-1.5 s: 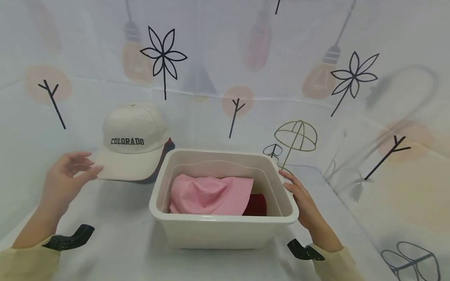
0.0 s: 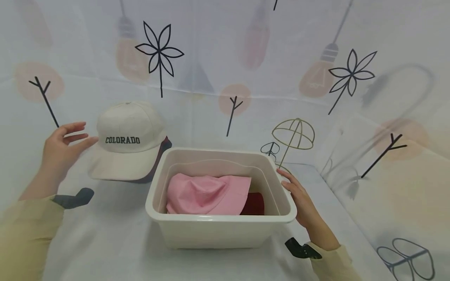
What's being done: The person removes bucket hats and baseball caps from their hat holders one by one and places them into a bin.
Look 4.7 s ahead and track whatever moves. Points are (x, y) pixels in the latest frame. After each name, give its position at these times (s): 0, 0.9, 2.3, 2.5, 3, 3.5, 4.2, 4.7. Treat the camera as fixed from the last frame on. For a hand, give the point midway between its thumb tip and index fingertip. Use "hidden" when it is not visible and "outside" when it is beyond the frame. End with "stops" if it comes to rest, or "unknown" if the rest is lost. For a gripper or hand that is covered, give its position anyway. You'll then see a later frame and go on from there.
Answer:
white Colorado baseball cap: (127, 139) (127, 139) (130, 143) (130, 142) (128, 136) (129, 127) (122, 107) (124, 101)
left hand: (95, 129) (108, 124) (101, 127) (100, 127) (99, 118) (99, 105) (86, 85) (85, 76)

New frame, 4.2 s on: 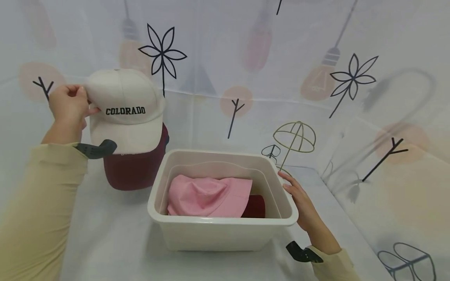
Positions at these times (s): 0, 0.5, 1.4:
white Colorado baseball cap: (126, 108) (127, 102) (166, 116)
left hand: (90, 87) (89, 77) (135, 79)

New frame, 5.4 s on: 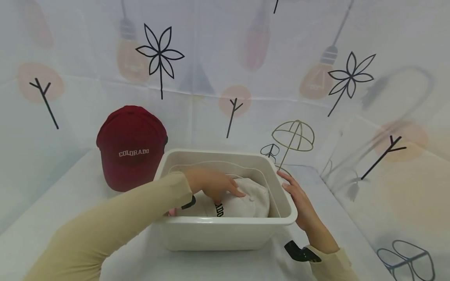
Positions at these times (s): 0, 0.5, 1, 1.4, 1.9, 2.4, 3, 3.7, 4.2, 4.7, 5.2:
white Colorado baseball cap: (232, 205) (234, 205) (223, 201) stops
left hand: (238, 201) (239, 203) (242, 192) (237, 193) (234, 185) (222, 171) (190, 156) (155, 155) (128, 157) (115, 144) (112, 134)

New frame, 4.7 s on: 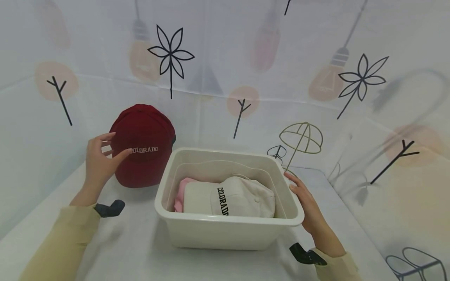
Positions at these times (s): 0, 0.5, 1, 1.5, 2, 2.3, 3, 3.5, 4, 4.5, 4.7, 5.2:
dark red Colorado baseball cap: (142, 144) (142, 144) (143, 145) (142, 145) (141, 139) (140, 132) (147, 113) (156, 113) (170, 112) (184, 123) (191, 126) (200, 133)
left hand: (126, 141) (123, 132) (122, 133) (121, 132) (118, 119) (115, 111) (114, 91) (120, 86) (131, 86) (148, 91) (155, 92) (168, 99)

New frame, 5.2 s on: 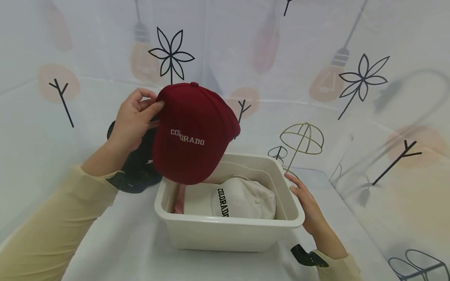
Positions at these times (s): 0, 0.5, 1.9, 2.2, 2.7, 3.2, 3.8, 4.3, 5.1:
dark red Colorado baseball cap: (193, 132) (200, 142) (219, 177) (220, 184) (223, 186) (224, 187) (225, 191) (228, 199) (223, 195)
left hand: (167, 100) (179, 108) (215, 144) (220, 153) (224, 157) (232, 166) (244, 178) (247, 192) (233, 172)

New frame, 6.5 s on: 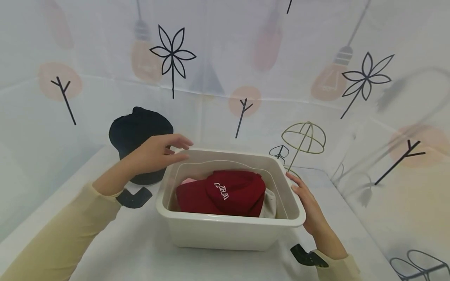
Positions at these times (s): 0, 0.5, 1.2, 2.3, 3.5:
black baseball cap with letter R: (139, 135) (139, 135) (139, 135) (139, 135) (145, 147)
left hand: (194, 153) (169, 150) (142, 151) (138, 136) (129, 130)

